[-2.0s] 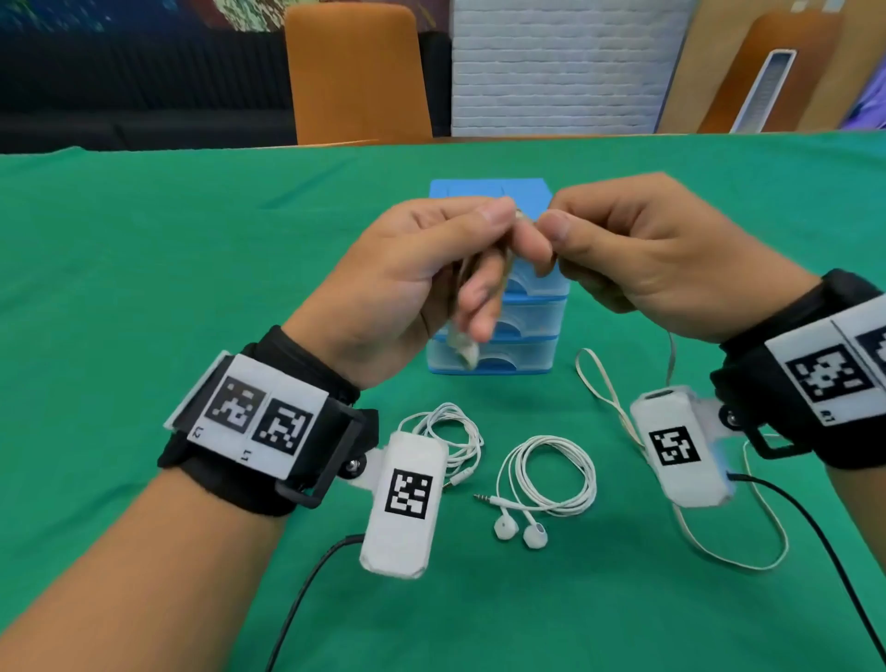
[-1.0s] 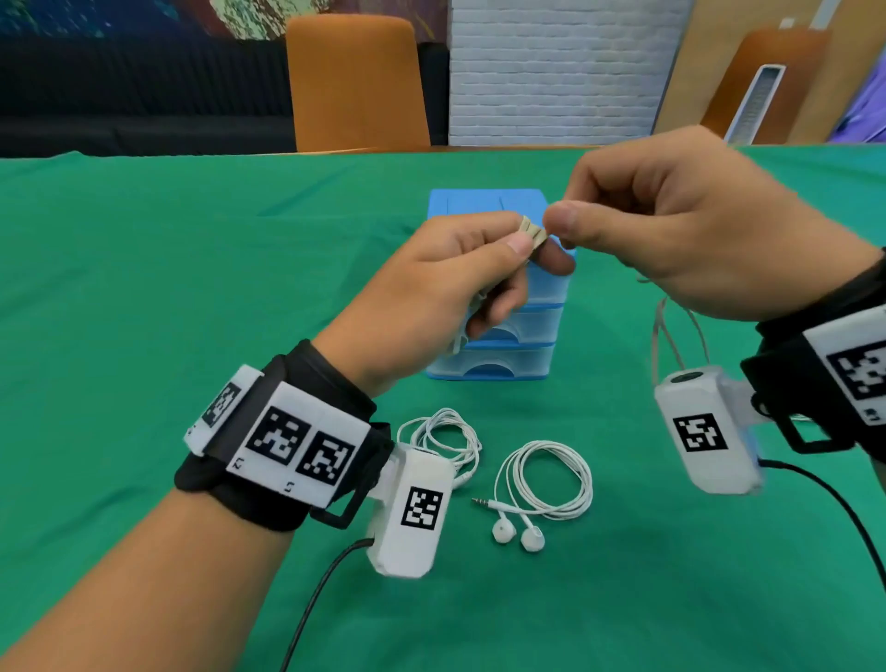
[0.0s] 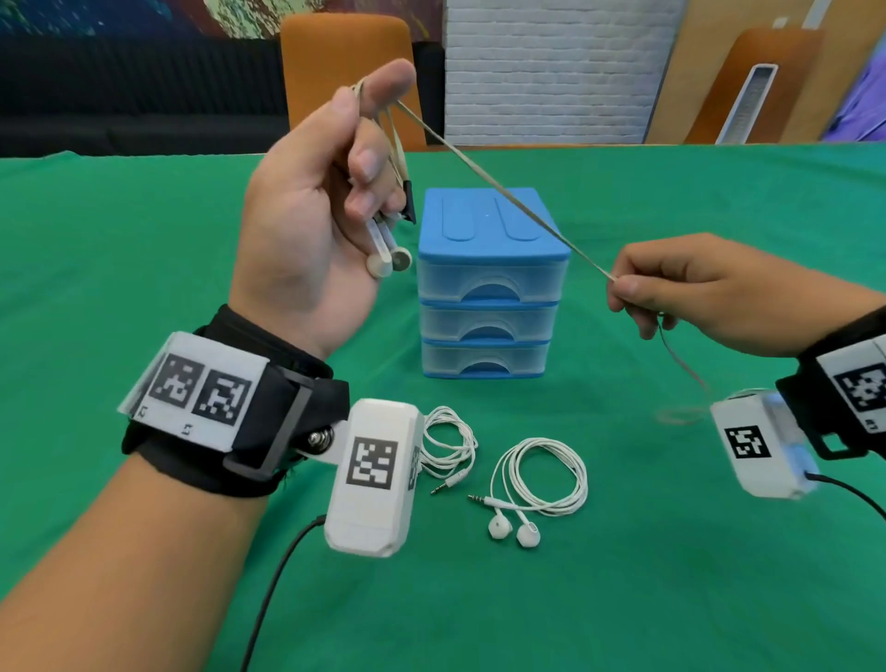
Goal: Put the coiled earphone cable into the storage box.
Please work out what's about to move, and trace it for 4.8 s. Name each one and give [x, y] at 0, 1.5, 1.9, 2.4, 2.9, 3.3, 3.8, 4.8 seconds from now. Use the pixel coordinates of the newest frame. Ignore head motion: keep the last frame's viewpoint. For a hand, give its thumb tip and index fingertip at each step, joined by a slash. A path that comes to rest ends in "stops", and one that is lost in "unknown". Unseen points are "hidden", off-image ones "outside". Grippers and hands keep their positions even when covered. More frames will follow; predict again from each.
beige earphones: [393, 180] [479, 229] [437, 219] [432, 208] [455, 216] [445, 204] [459, 214] [450, 213]
left hand: [353, 107]/[410, 100] [538, 269]/[532, 220] [489, 243]/[486, 205] [490, 236]/[483, 196] [449, 161]/[507, 185] [447, 161]/[498, 160] [471, 196]/[473, 133] [455, 166]/[483, 149]
right hand: [612, 281]/[620, 311] [522, 277]/[532, 219] [568, 230]/[596, 219] [601, 215]/[607, 259] [564, 218]/[531, 138] [514, 210]/[497, 257] [486, 304]/[497, 353] [505, 284]/[527, 326]

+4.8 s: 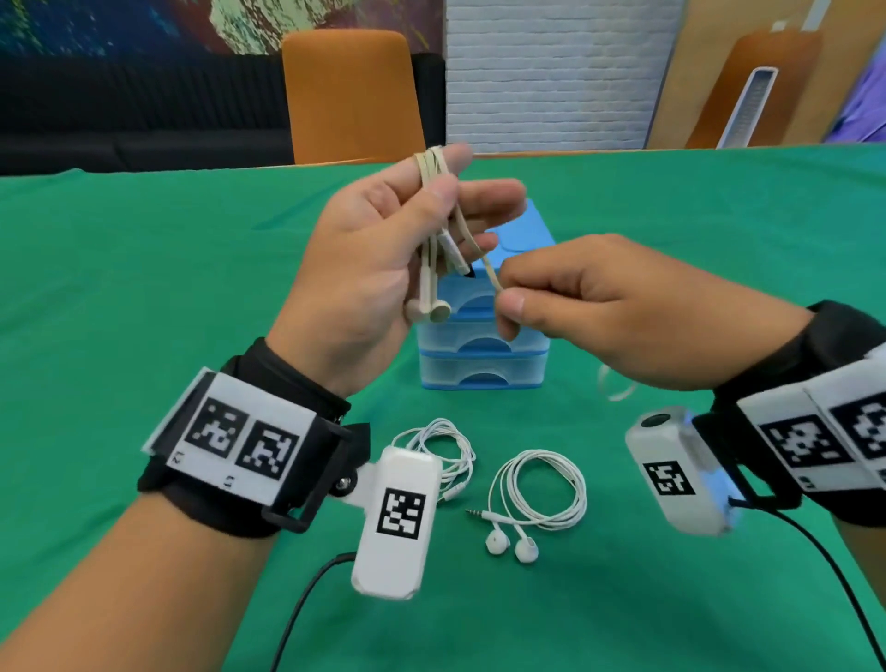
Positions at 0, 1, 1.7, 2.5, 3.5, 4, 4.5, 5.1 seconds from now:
beige earphones: [440, 229] [434, 219] [469, 254] [472, 289] [441, 280] [470, 270] [481, 277] [487, 264]
left hand: [444, 183]/[473, 165] [433, 185]/[450, 155] [445, 185]/[457, 238] [481, 245]/[493, 332] [429, 217]/[447, 268] [472, 249]/[477, 264] [480, 258]/[467, 237] [473, 262]/[477, 230]
right hand: [497, 299]/[520, 340] [471, 301]/[485, 337] [495, 209]/[486, 220] [505, 280]/[519, 295] [467, 264]/[449, 254] [498, 249]/[481, 244] [502, 266]/[489, 259] [527, 248]/[533, 211]

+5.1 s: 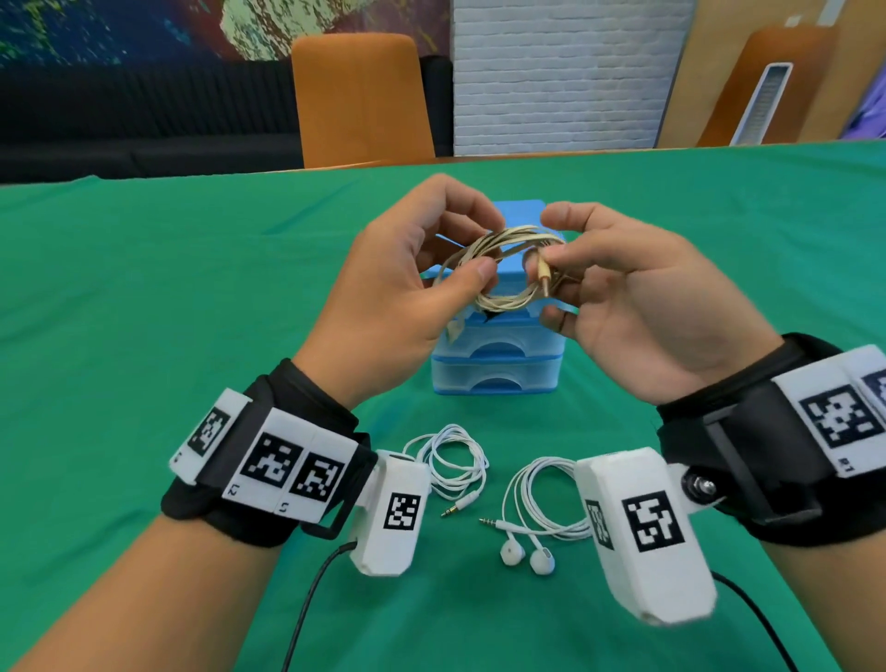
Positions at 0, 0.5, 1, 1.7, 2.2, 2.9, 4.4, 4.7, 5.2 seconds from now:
beige earphones: [504, 270] [500, 277] [505, 315] [630, 415] [629, 431] [653, 452] stops
translucent plastic drawer: [505, 302] [505, 302] [505, 302] [505, 302] [505, 302] [505, 302] [513, 318] [522, 335] [529, 371]
left hand: [487, 267]/[491, 234] [480, 265]/[488, 240] [494, 287]/[515, 274] [595, 400]/[594, 366] [522, 341]/[529, 331] [452, 319]/[447, 316] [480, 286]/[464, 301] [479, 318]/[464, 325] [468, 342]/[414, 271]
right hand: [542, 252]/[548, 214] [529, 292]/[531, 251] [522, 299]/[518, 278] [614, 389]/[624, 373] [628, 410]/[635, 400] [572, 228]/[548, 215] [541, 224]/[518, 255] [538, 231]/[517, 256] [543, 237]/[518, 239]

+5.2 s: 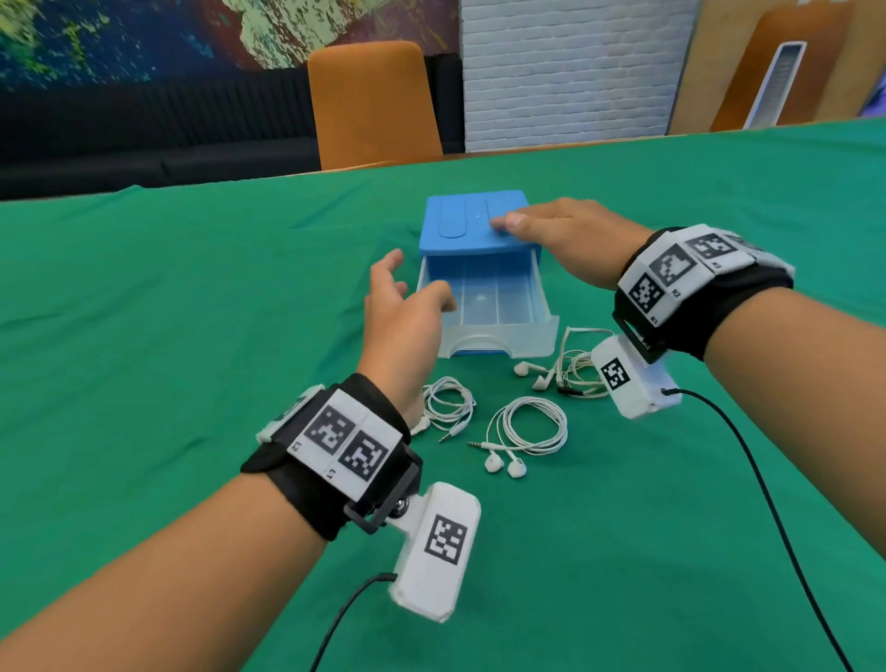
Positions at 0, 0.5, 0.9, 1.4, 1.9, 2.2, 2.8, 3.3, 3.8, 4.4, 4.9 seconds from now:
beige earphones: [576, 371] [576, 371] [576, 371] [583, 370] [581, 348] [607, 279] [469, 219] [448, 260] [468, 295] [446, 298] [441, 263]
translucent plastic drawer: [487, 310] [487, 310] [487, 310] [487, 310] [487, 310] [487, 310] [487, 310] [487, 310] [487, 310] [501, 333] [480, 314]
left hand: [447, 299]/[407, 248] [470, 257]/[463, 218] [472, 261]/[463, 219] [473, 260]/[464, 218] [483, 257]/[473, 218] [541, 225]/[532, 194] [485, 225]/[494, 231] [475, 256]/[477, 232] [474, 288]/[470, 285] [489, 343]/[489, 329] [480, 309]/[483, 305]
right hand: [507, 217]/[492, 221] [605, 340]/[599, 305] [584, 367]/[583, 343] [582, 360]/[572, 338] [584, 328]/[594, 330] [616, 250]/[629, 255] [487, 202]/[501, 198] [499, 241]/[497, 239] [491, 279]/[482, 278] [491, 278]/[488, 285] [475, 282]/[492, 312]

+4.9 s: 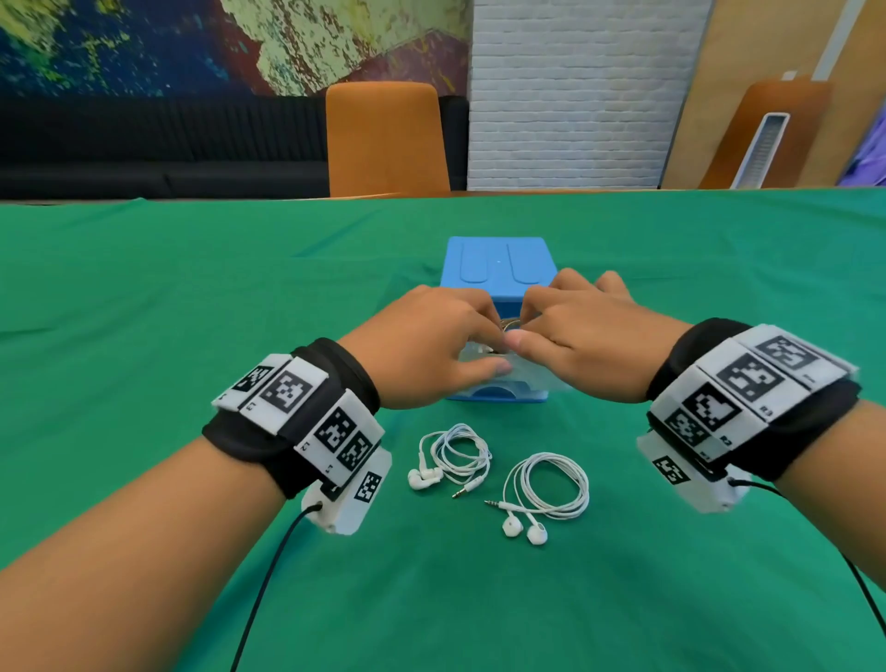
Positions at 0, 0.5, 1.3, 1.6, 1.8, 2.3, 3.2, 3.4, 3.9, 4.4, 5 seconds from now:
translucent plastic drawer: [508, 366] [502, 336] [500, 314] stops
translucent plastic drawer: hidden hidden [500, 349] [500, 349] [500, 349] [500, 349] [507, 363] [501, 383] stops
left hand: [512, 362]/[510, 356] [497, 329]/[491, 334] [476, 311]/[489, 284] [476, 309]/[490, 278] [476, 310]/[490, 278] [448, 303]/[456, 301] [472, 350]/[483, 368] [465, 384]/[472, 402] [429, 292]/[445, 291] [472, 282]/[482, 292] [468, 288]/[479, 283]
right hand: [507, 333]/[517, 362] [511, 330]/[537, 339] [528, 316]/[519, 268] [524, 314]/[515, 275] [525, 313]/[515, 276] [537, 282]/[511, 277] [547, 283]/[517, 271] [549, 284]/[517, 272] [550, 283]/[516, 269] [606, 410]/[606, 420] [565, 471]/[573, 463]

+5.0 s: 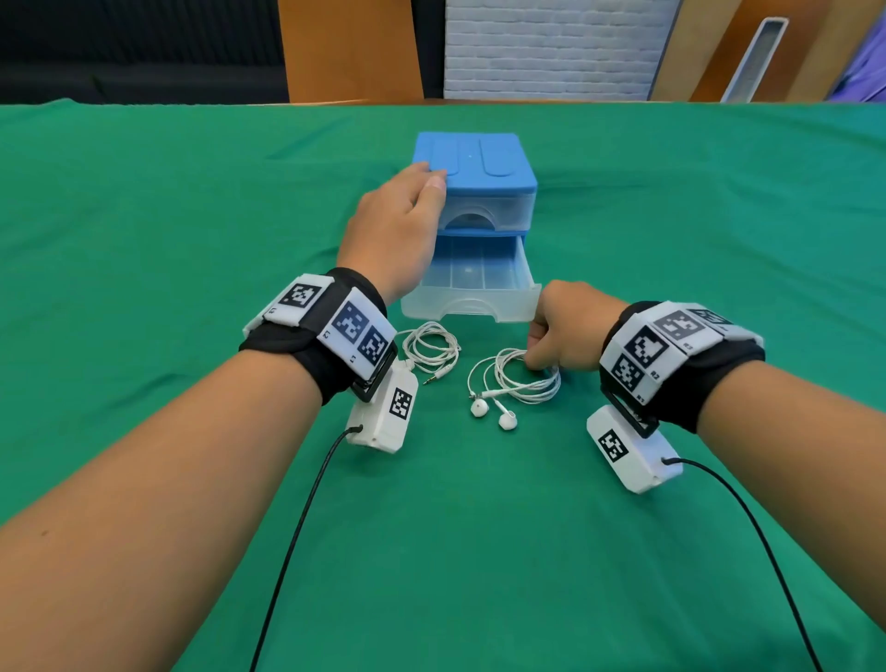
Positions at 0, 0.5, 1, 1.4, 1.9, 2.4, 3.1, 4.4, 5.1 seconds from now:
white earphones: [521, 380] [554, 366] [569, 221] [489, 213] [460, 272] [469, 267] [463, 246] hidden hidden
white earphones: [431, 349] [431, 349] [431, 349] [431, 349] [431, 349] [431, 349] [431, 349] [429, 347] [561, 327]
translucent plastic drawer: [473, 281] [473, 281] [473, 281] [473, 281] [473, 281] [468, 283] [467, 260] [475, 242] [475, 242]
left hand: [436, 174]/[448, 175] [437, 175]/[444, 169] [436, 162]/[457, 187] [417, 169]/[450, 167] [428, 193]/[448, 173] [440, 237]/[443, 171] [437, 216]/[444, 178] [434, 192]/[449, 160] [435, 205]/[431, 162]
right hand: [529, 361]/[537, 355] [567, 350]/[568, 341] [566, 203]/[574, 186] [507, 195]/[510, 184] [497, 248]/[495, 252] [465, 273]/[469, 246] [462, 257]/[471, 164] [435, 328]/[464, 325] [566, 310]/[585, 297]

